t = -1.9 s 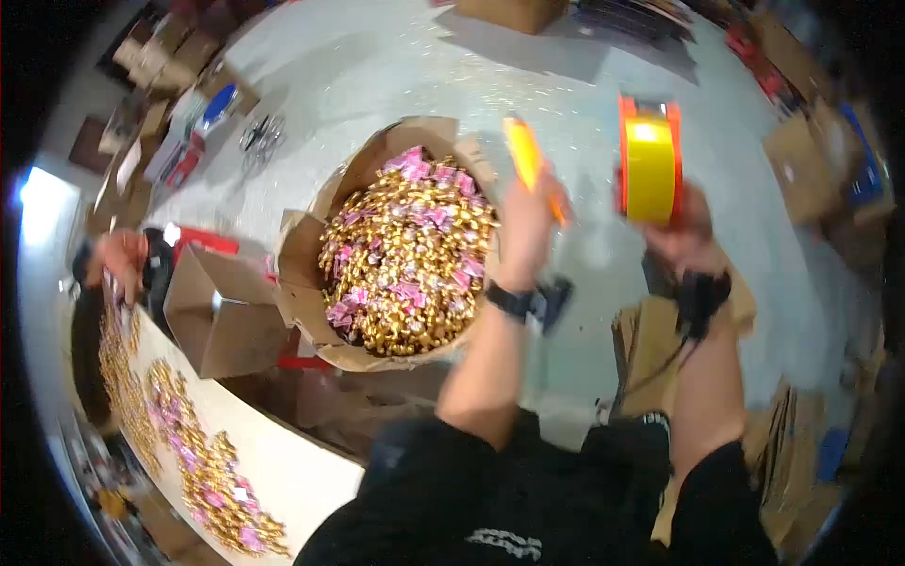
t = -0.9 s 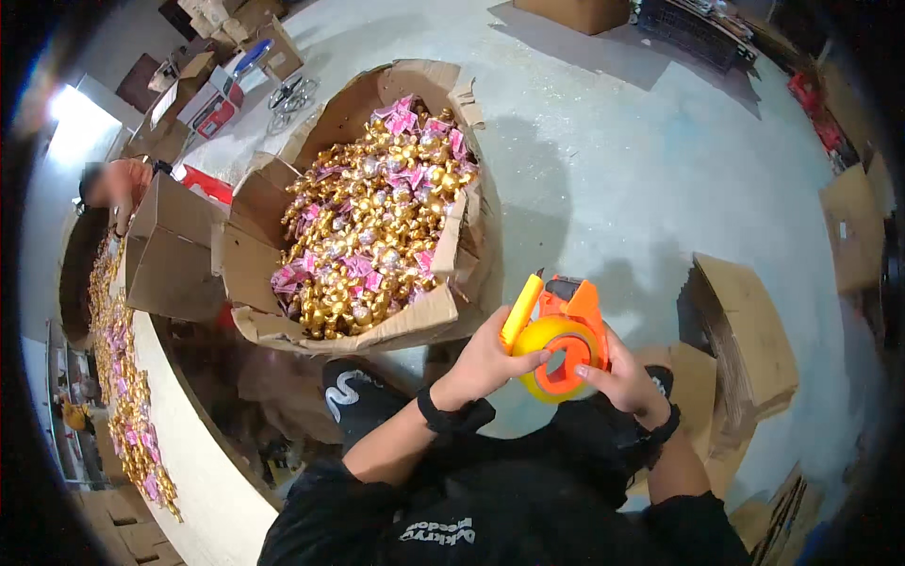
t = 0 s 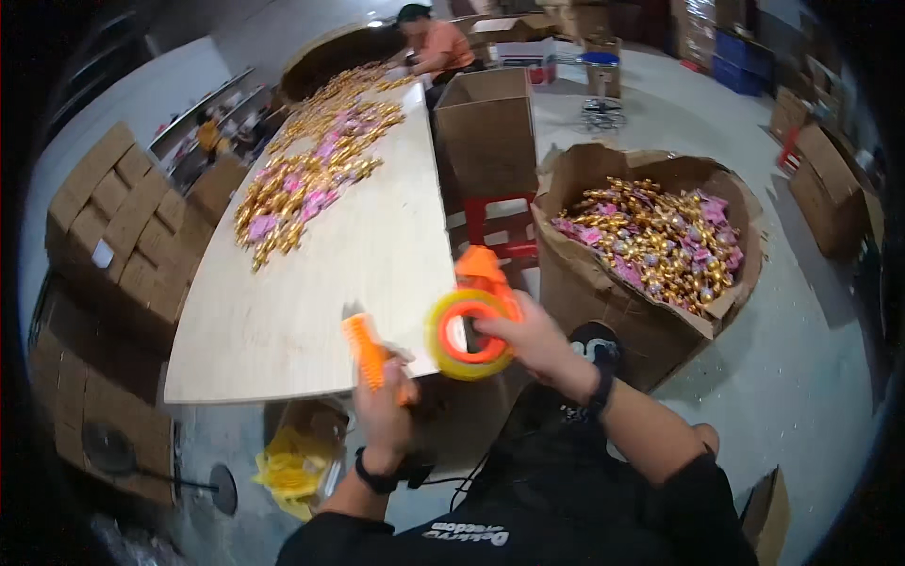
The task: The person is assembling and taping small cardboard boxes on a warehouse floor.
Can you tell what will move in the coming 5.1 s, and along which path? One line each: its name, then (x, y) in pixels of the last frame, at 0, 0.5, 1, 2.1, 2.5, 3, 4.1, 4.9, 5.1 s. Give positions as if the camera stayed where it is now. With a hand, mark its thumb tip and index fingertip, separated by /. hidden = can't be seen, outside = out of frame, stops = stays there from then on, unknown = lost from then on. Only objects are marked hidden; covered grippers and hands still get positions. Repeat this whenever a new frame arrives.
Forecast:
orange tape dispenser with yellow tape roll: (472, 320) (435, 319) stops
yellow-orange utility knife: (368, 354) (492, 349) (763, 504) (822, 505) (730, 457) (723, 491) (708, 452) (693, 489) (691, 486)
tied bundle of flattened cardboard boxes: (765, 518) (765, 518) (765, 518) (787, 481) (690, 452) (712, 430) (699, 408) (697, 437) (697, 440)
left hand: (392, 362)/(397, 354) (507, 381)/(508, 349) (684, 463)/(724, 436) (712, 389)/(730, 367) (625, 464)/(671, 402) (651, 430)/(673, 368) (639, 419)/(672, 369) (708, 426)/(720, 427) (705, 431)/(711, 432)
right hand: (480, 328)/(484, 305) (512, 346)/(508, 327) (757, 494)/(752, 494) (828, 490)/(818, 498) (726, 453)/(719, 461) (730, 482)/(723, 488) (711, 454)/(710, 445) (691, 492)/(693, 482) (691, 488)/(693, 479)

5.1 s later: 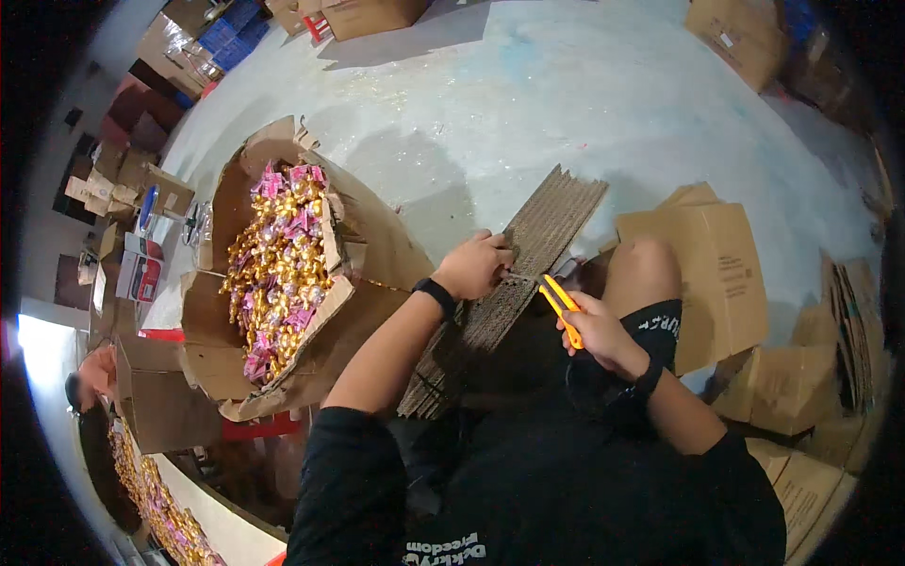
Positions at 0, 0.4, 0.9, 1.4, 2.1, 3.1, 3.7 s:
yellow-orange utility knife: (561, 308) (550, 300) (548, 290) (537, 288) (536, 293) (530, 290) (561, 272)
left hand: (499, 274)/(503, 264) (489, 272)/(493, 263) (495, 274)/(500, 273) (505, 277)/(504, 275) (506, 280)/(506, 278) (510, 283)/(508, 279) (536, 273)/(534, 263)
right hand: (564, 311)/(554, 302) (547, 311)/(543, 287) (550, 301)/(548, 275) (545, 302)/(537, 279) (548, 311)/(538, 284) (542, 303)/(535, 285) (566, 277)/(554, 262)

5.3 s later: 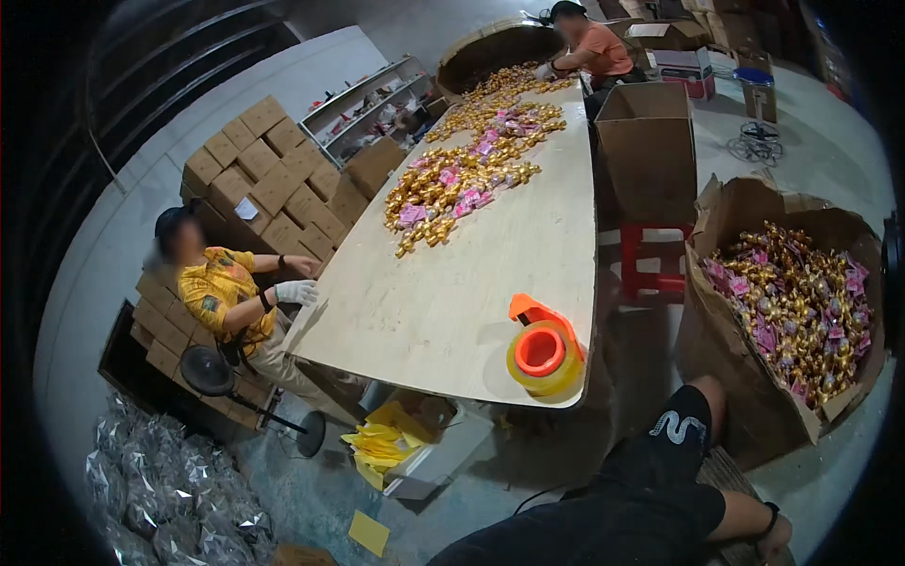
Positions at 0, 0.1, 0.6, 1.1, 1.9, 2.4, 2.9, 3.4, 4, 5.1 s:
tied bundle of flattened cardboard boxes: (724, 474) (727, 475) (735, 521) (762, 561) (754, 553) (743, 548) (744, 544) (748, 536) (785, 498) (796, 461)
left hand: (768, 558)/(771, 553) (767, 560)/(770, 555) (754, 565)/(758, 561) (751, 555)/(752, 555) (751, 556)/(752, 556) outside/(756, 562) (771, 489)/(762, 492) (700, 536)/(758, 497) (742, 490)/(793, 445) (744, 441)/(794, 403)

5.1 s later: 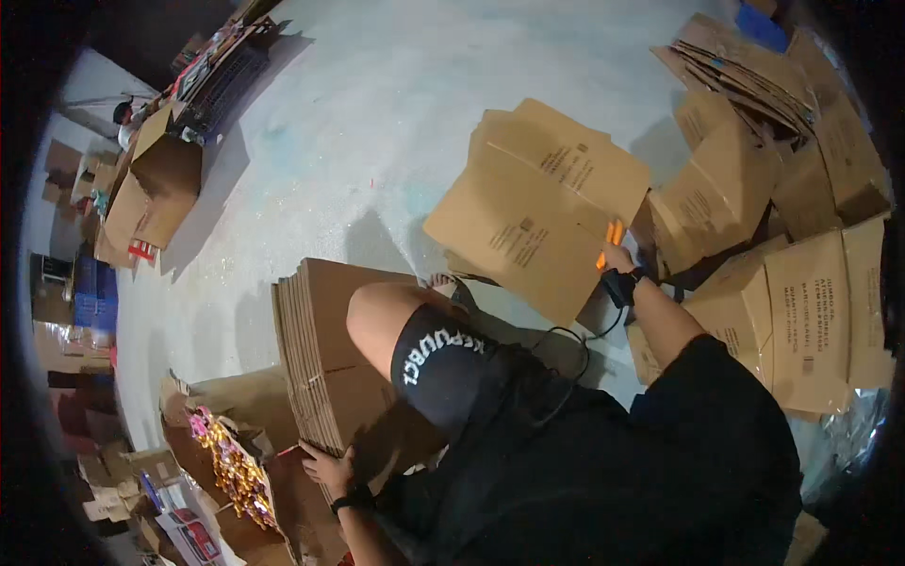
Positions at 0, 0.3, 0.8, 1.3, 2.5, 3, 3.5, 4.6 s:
yellow-orange utility knife: (609, 243) (606, 289) hidden hidden (381, 148) (328, 281) (336, 175) (304, 322)
tied bundle of flattened cardboard boxes: (537, 209) (535, 207) (537, 208) (527, 144) (323, 213) (334, 249) (369, 227) (342, 366)
left hand: (355, 443)/(299, 433) (350, 442)/(297, 447) (309, 408)/(269, 422) (577, 237)/(525, 203) (340, 226)/(342, 218) (359, 333)/(359, 326) (428, 292)/(366, 279) (380, 439)/(326, 422)
right hand: (602, 239)/(601, 248) (609, 275)/(597, 281) (611, 287)/(601, 284) (609, 230)/(595, 232) (383, 179)/(397, 183) (328, 293)/(339, 304) (355, 174)/(362, 169) (297, 329)/(308, 333)

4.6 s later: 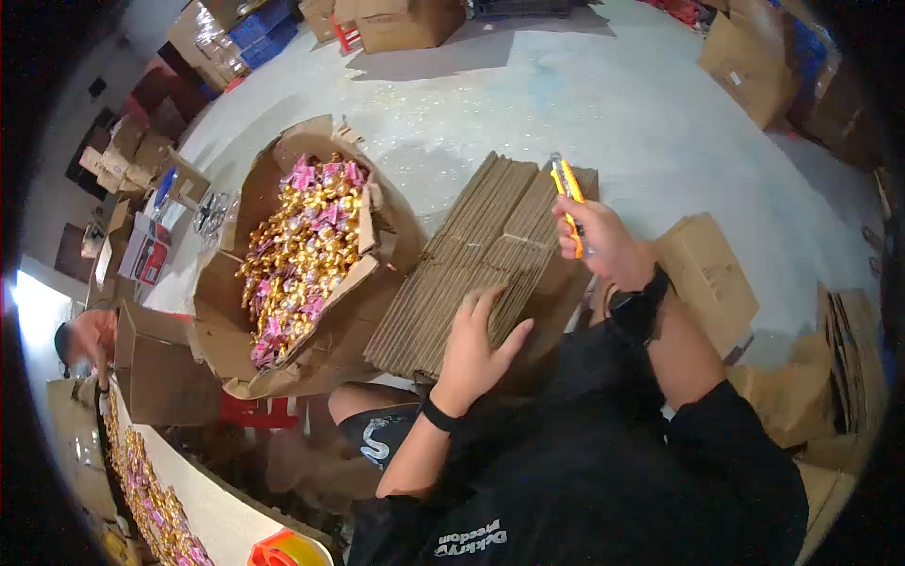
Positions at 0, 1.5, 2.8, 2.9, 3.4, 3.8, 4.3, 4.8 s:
yellow-orange utility knife: (568, 201) (499, 289) (567, 269) (561, 266) (561, 270) (555, 252) (549, 251) (543, 262)
left hand: (535, 333)/(505, 279) (428, 165)/(434, 168) (526, 255)/(524, 237) (526, 253)/(523, 240) (513, 243)/(513, 233) (508, 241)/(505, 240) (509, 250)/(514, 242) (518, 254)/(517, 248)
right hand: (560, 199)/(558, 211) (480, 308)/(470, 269) (572, 280)/(572, 263) (567, 279)/(569, 261) (565, 284)/(564, 277) (559, 262)/(557, 256) (552, 253)/(557, 254) (548, 276)/(552, 259)

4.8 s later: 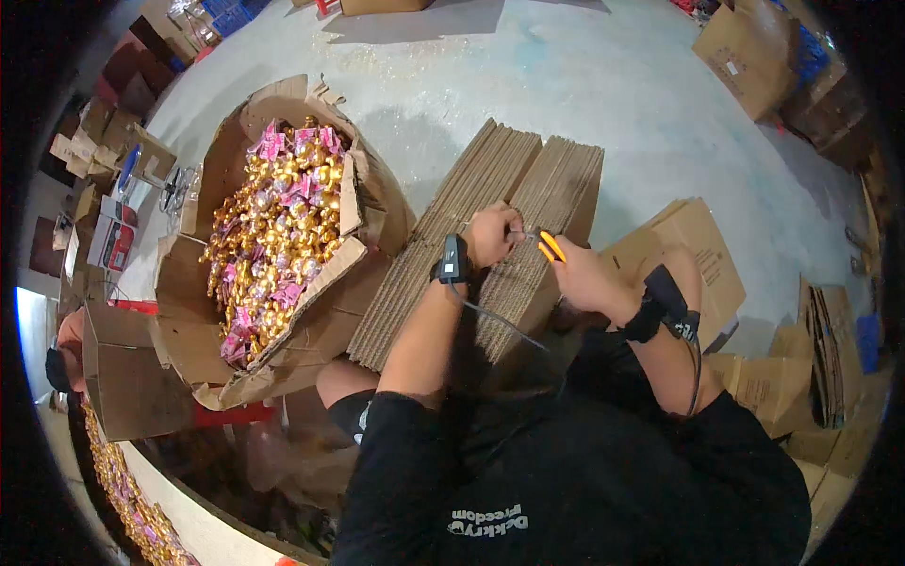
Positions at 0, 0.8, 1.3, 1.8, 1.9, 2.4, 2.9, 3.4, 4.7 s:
yellow-orange utility knife: (550, 246) (539, 254) (537, 253) (530, 249) (530, 252) (550, 268) (596, 275) (559, 268) hidden
left hand: (518, 235)/(517, 228) (518, 236)/(518, 233) (517, 234)/(519, 230) (511, 234)/(514, 231) (511, 235)/(515, 232) (499, 215)/(496, 215) (459, 171)/(458, 176) (515, 298)/(514, 283) (258, 552)/(248, 551)
right hand: (556, 263)/(559, 244) (542, 283)/(552, 247) (543, 285)/(551, 249) (540, 293)/(547, 249) (537, 297)/(542, 252) (553, 294)/(566, 262) (595, 292)/(592, 281) (571, 282)/(558, 291) (720, 447)/(741, 465)

